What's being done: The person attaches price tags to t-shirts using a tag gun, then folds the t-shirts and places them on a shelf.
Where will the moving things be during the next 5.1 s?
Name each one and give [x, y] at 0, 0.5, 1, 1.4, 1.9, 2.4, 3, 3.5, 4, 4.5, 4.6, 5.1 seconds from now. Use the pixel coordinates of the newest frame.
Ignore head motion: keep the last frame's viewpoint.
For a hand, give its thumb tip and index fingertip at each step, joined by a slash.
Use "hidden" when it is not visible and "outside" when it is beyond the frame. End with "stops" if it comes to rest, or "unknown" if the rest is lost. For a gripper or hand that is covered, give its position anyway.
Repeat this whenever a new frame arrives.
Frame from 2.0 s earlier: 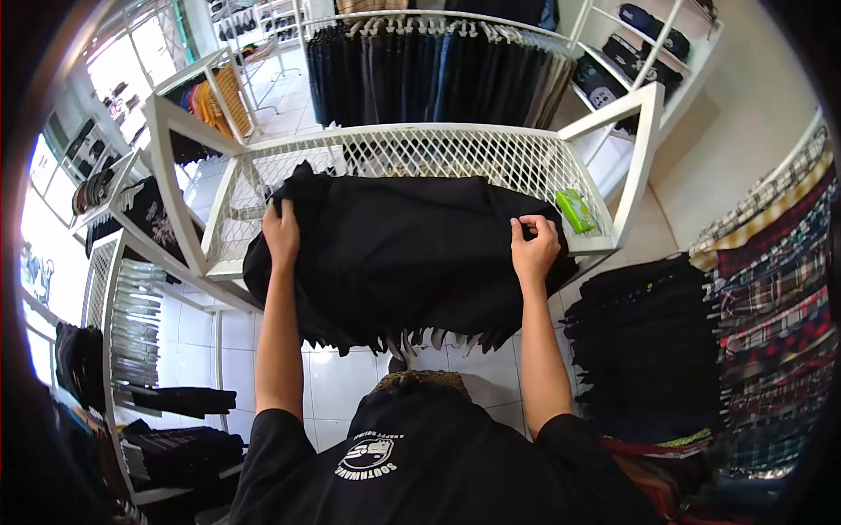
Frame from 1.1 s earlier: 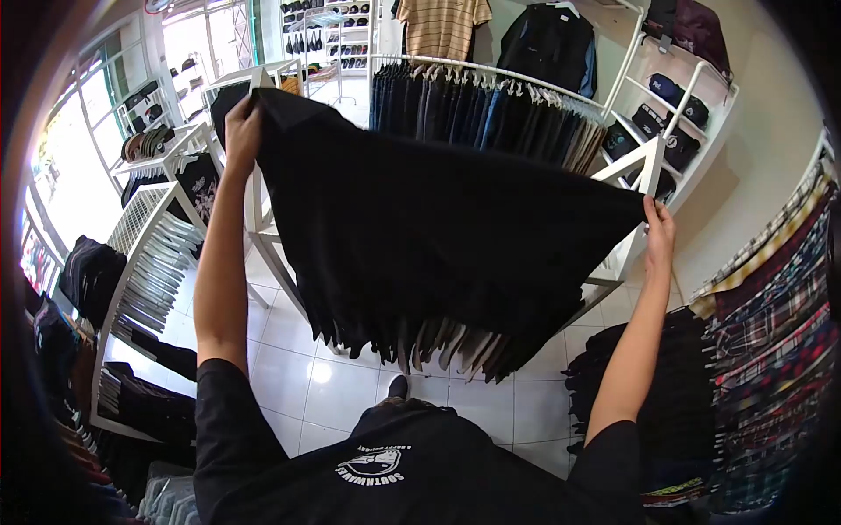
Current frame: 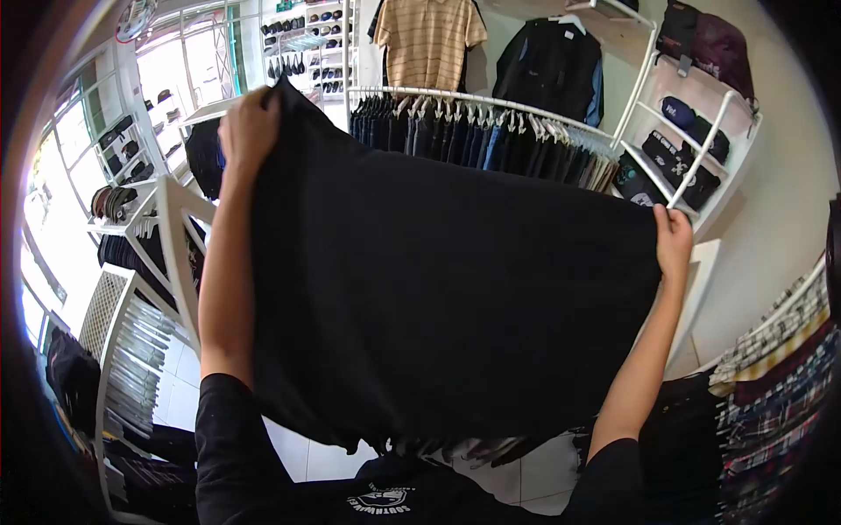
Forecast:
black t-shirt: [447, 295] [437, 329] [438, 347] [420, 361] [385, 364] [387, 353] [383, 356] [375, 354] [377, 358] [379, 358] [379, 356] [364, 351]
left hand: [274, 92]/[267, 90] [336, 181]/[328, 193] [275, 235]/[276, 231] [287, 310]/[290, 300] [271, 308]/[281, 294] [285, 261]/[281, 257] [278, 256]/[266, 243] [299, 345]/[318, 321] [276, 286]/[277, 297] [319, 294]/[314, 271] [317, 295]/[305, 267] [266, 349]/[247, 323]
right hand: [658, 205]/[658, 216] [572, 245]/[577, 252] [592, 294]/[596, 287] [541, 328]/[546, 309] [341, 291]/[356, 272] [355, 295]/[358, 291] [352, 309]/[350, 307] [352, 295]/[352, 296] [345, 300]/[355, 288] [335, 305]/[351, 276] [336, 306]/[356, 275] [344, 360]/[349, 328]

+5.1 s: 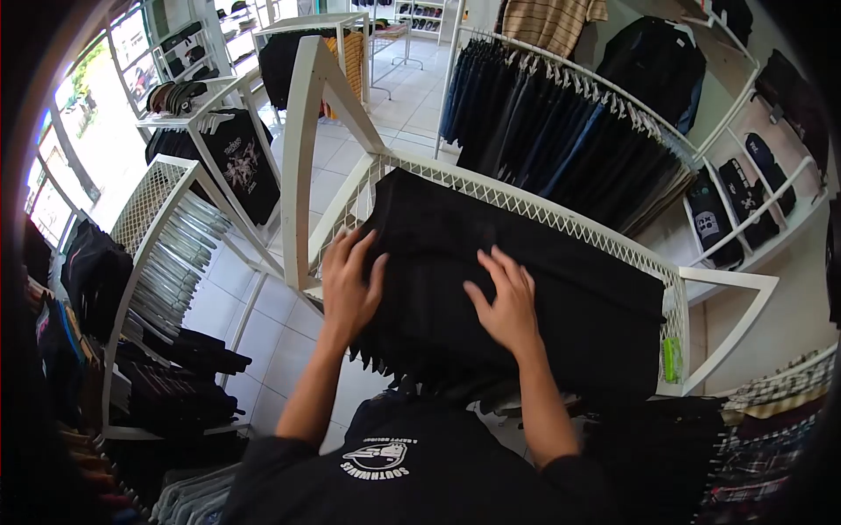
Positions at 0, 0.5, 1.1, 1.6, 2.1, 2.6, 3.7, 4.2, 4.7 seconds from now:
black t-shirt: [499, 282] [498, 316] [547, 361] [574, 337] [539, 289] [482, 273] [490, 255] [532, 278] [592, 298]
left hand: [383, 261]/[368, 228] [402, 397]/[392, 382] [336, 398]/[364, 372] [380, 227]/[412, 225] [444, 217]/[447, 207] [357, 279]/[341, 275] [381, 252]/[366, 232] [521, 320]/[524, 306] [629, 371]/[633, 359]
right hand: [470, 288]/[483, 255] [514, 386]/[530, 364] [601, 408]/[611, 393] [670, 383]/[674, 370] [645, 309]/[660, 294] [484, 216]/[504, 208] [482, 274]/[477, 268] [599, 330]/[617, 316] [662, 359]/[677, 342]

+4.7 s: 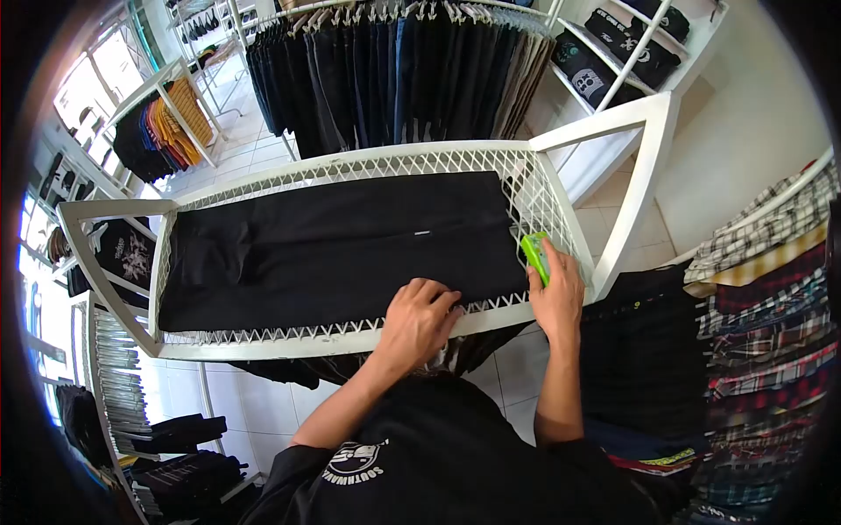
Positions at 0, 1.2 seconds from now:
black t-shirt: [348, 249] [279, 257]
left hand: [458, 312]/[456, 297] [333, 255]/[333, 261]
right hand: [531, 270]/[545, 240] [436, 103]/[419, 109]

